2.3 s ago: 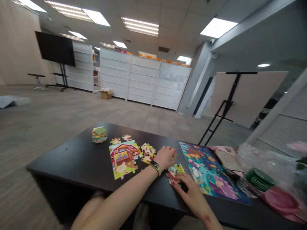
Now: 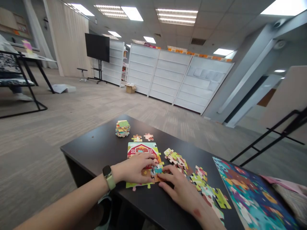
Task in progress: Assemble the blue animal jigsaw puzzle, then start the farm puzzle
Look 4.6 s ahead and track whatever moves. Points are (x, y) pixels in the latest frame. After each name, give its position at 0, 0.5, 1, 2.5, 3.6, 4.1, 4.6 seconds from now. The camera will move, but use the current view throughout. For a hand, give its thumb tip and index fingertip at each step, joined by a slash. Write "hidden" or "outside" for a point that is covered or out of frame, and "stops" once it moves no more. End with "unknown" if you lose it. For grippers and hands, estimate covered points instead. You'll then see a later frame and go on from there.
left hand: (153, 183)/(159, 168) (153, 182)/(157, 170) (153, 179)/(155, 171) (155, 177)/(158, 172) (147, 164)/(154, 167) (144, 162)/(152, 159) (145, 169)/(149, 165)
right hand: (161, 182)/(155, 178) (161, 185)/(156, 180) (187, 165)/(182, 153) (191, 156)/(188, 157) (203, 166)/(195, 162) (184, 163)/(184, 159) (187, 167)/(183, 158)

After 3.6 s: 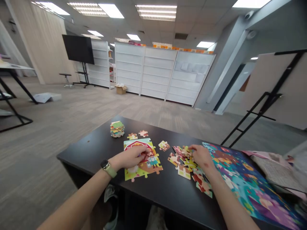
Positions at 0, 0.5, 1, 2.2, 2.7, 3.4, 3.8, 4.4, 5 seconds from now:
pink pig corner puzzle piece: hidden hidden hidden hidden hidden (135, 181) (139, 183) (139, 185) (138, 190)
pink pig edge puzzle piece: hidden hidden (177, 151) (176, 151) (179, 149) (160, 180) (160, 179) (158, 176) (147, 184)
left hand: (143, 157)/(150, 158) (141, 156)/(148, 152) (142, 161)/(146, 157) (145, 167)/(148, 155) (147, 165)/(149, 157) (137, 174)/(144, 169) (139, 179)/(143, 175) (142, 181)/(143, 177) (140, 185)/(143, 178)
right hand: (193, 151)/(187, 149) (177, 151)/(177, 148) (180, 154)/(176, 147) (182, 161)/(175, 150) (173, 149)/(177, 149) (158, 175)/(161, 170) (159, 175)/(159, 169) (158, 175)/(160, 165) (155, 179)/(148, 177)

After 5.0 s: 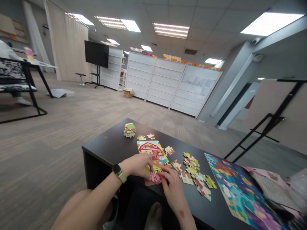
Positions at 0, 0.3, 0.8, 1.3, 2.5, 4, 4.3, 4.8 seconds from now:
pink pig corner puzzle piece: (150, 180) (151, 180) (150, 181) (143, 179) stops
left hand: (150, 179)/(152, 174) (152, 180)/(154, 174) (153, 176)/(155, 175) (151, 174)/(151, 169) (156, 170)/(157, 164) stops
right hand: (163, 175)/(156, 174) (160, 176)/(157, 174) (161, 184)/(155, 175) (209, 191)/(207, 184) (211, 197)/(205, 189) (188, 166)/(190, 161) (178, 166)/(176, 162) (200, 172)/(196, 167)

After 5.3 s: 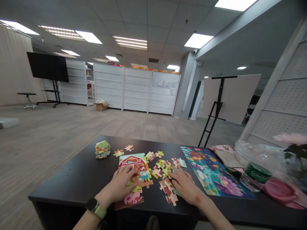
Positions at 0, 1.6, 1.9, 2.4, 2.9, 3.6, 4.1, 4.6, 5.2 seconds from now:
white fence puzzle piece: hidden (152, 178) (151, 177) (155, 172) (166, 174) (159, 184) (156, 196) (156, 193) (157, 194)
left hand: (135, 184)/(138, 173) (135, 185)/(138, 172) (135, 185)/(138, 172) (142, 190)/(138, 175) (148, 191)/(149, 182) (155, 184)/(157, 177) (153, 191)/(156, 190) (149, 175)/(151, 179) (146, 190)/(149, 185)
right hand: (173, 179)/(167, 172) (153, 189)/(150, 180) (150, 186)/(148, 176) (156, 175)/(157, 177) (166, 177)/(164, 166) (163, 180)/(170, 183) (165, 177)/(166, 183) (165, 177)/(165, 183) (158, 199)/(154, 192)

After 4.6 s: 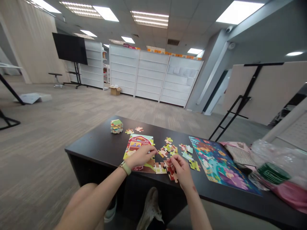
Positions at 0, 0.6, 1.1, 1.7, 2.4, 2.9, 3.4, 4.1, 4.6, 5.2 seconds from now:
white fence puzzle piece: (160, 168) (162, 169) (168, 164) stops
green and brown fence-end puzzle piece: (130, 132) (130, 132) (130, 132) (130, 132) (130, 132) (130, 132) (130, 132) (132, 131) (131, 132) (163, 160)
left hand: (156, 152)/(158, 157) (152, 164)/(155, 161) (150, 164)/(154, 157) (153, 162)/(157, 154) (166, 160)/(166, 151) (166, 160)/(165, 150) (152, 147)/(150, 142) (131, 134)/(134, 129) (129, 134)/(131, 129) (166, 167)/(168, 165)
right hand: (171, 157)/(170, 162) (162, 173)/(159, 167) (203, 166)/(197, 160) (186, 178)/(183, 177) (185, 176)/(183, 165) stops

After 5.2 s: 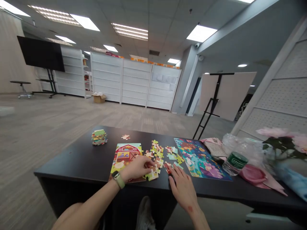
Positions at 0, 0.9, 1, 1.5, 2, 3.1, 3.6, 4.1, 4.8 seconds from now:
green and brown fence-end puzzle piece: (150, 164) (138, 173) stops
white fence puzzle piece: (159, 163) (159, 163) (159, 163) (159, 163) (159, 163) (159, 163) (158, 163) (160, 177) (158, 178)
left hand: (153, 171)/(155, 168) (136, 172)/(141, 167) (137, 173)/(141, 167) (139, 172)/(141, 167) (139, 171)/(143, 168) (137, 174)/(142, 168) (136, 175)/(139, 167) stops
right hand: (172, 177)/(169, 166) (142, 185)/(135, 178) (143, 186)/(135, 178) (156, 174)/(153, 171) (157, 180)/(151, 179) (171, 169)/(166, 165) (163, 167)/(160, 162) (159, 181)/(160, 177) (159, 186)/(156, 181)

